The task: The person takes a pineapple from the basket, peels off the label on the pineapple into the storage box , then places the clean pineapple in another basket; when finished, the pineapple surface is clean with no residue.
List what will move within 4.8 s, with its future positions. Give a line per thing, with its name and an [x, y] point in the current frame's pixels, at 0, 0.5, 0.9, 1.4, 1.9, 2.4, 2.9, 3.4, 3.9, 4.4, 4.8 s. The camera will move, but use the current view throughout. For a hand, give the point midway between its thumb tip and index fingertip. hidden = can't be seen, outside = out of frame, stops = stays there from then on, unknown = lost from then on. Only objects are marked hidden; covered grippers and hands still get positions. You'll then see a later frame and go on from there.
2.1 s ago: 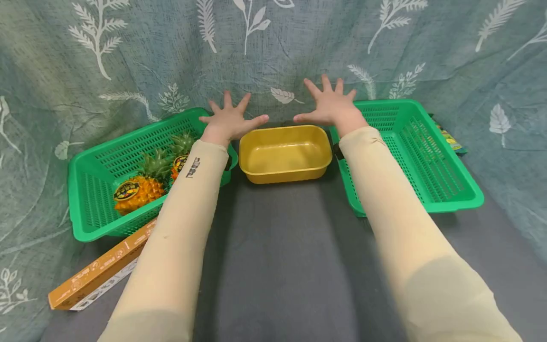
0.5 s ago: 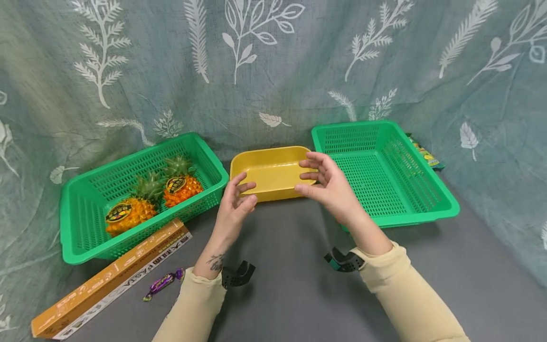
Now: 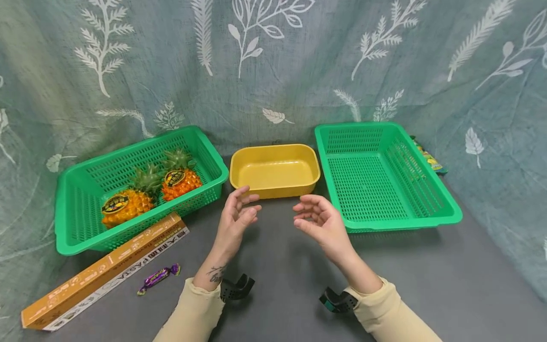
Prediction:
small orange pineapple: [180, 181] [180, 181] [180, 181] [180, 181] [180, 181] [180, 181] [180, 181] [196, 168] [197, 167] [204, 157] [224, 143]
round black and gold label sticker: [174, 178] [174, 178] [174, 178] [174, 178] hidden hidden hidden hidden hidden [184, 153] [194, 147]
left hand: [243, 197] [239, 198] [237, 197] [226, 192] [179, 161] [175, 152] [184, 164] [182, 173] [184, 172] [189, 158] [201, 151]
right hand: [286, 210] [294, 224] [296, 225] [317, 215] [317, 216] [318, 215] stops

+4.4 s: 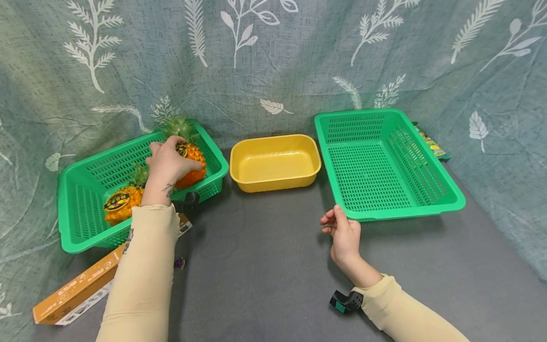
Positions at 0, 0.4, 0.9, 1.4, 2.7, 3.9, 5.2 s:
small orange pineapple: [188, 159] [197, 151] [241, 192] [259, 248] [252, 250] [258, 221] [254, 206]
round black and gold label sticker: [181, 149] [189, 143] [226, 191] [245, 248] [245, 242] [251, 210] [254, 194]
left hand: [186, 153] [197, 147] [234, 194] [249, 251] [236, 239] [239, 219] [240, 203]
right hand: [320, 210] [319, 209] [320, 209] [319, 209] [278, 233] [285, 215] [254, 192]

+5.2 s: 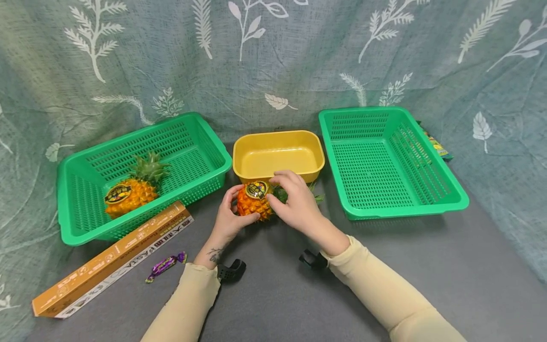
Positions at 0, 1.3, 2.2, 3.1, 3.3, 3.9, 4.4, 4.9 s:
round black and gold label sticker: [256, 190] [252, 188] [245, 129] [292, 172] stops
left hand: [242, 199] [242, 199] [242, 199] [241, 200] [241, 199] [241, 200] [235, 194] [212, 186]
right hand: [258, 188] [240, 180] [237, 131] [286, 137] [284, 133] [239, 171] [242, 204] [243, 204]

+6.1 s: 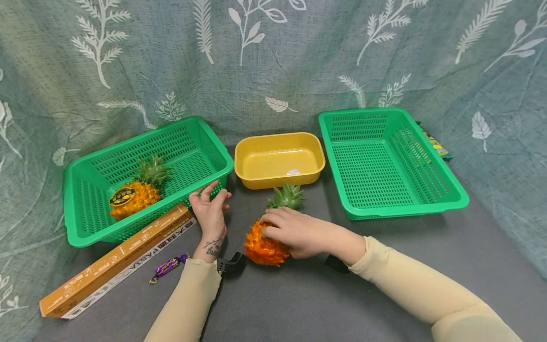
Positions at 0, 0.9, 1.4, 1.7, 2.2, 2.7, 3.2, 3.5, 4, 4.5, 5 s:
small orange pineapple: [268, 238] [273, 237] [273, 237] [272, 236] [271, 236] [271, 244] [293, 215] [336, 130] [362, 140] [363, 167] [363, 167]
right hand: [265, 236] [269, 237] [260, 228] [259, 232] [259, 231] [263, 242] [289, 213] [329, 136] [348, 138] [346, 137] [347, 118]

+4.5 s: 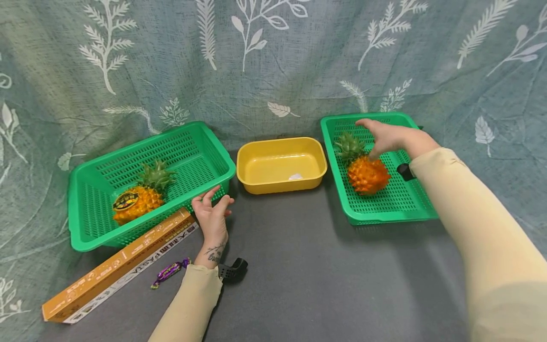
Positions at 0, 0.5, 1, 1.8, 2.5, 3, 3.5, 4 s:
left hand: [209, 194] [208, 194] [210, 195] [209, 195] [224, 193] [209, 167] [138, 125] [117, 135]
right hand: [348, 141] [349, 123] [375, 173] [382, 217] [369, 220] stops

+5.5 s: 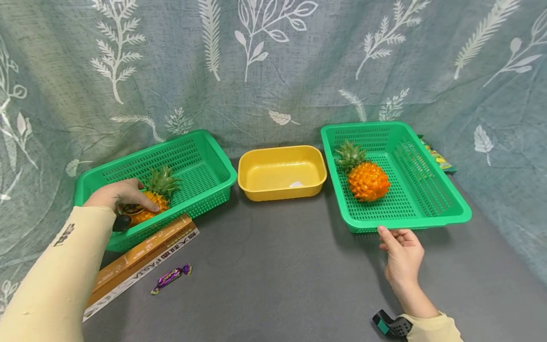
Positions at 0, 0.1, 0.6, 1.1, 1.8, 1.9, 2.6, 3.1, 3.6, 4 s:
small yellow-orange pineapple: [149, 203] [148, 203] [145, 202] [141, 189] [185, 165] [196, 169] [245, 218] [257, 244] [262, 242] [262, 241]
left hand: [145, 195] [145, 197] [139, 201] [131, 176] [168, 159] [180, 163] [230, 214] [242, 240] [250, 237] [250, 236]
right hand: [369, 225] [369, 225] [369, 225] [370, 225] [370, 225] [370, 225] [370, 225] [370, 226] [370, 225] [383, 231]

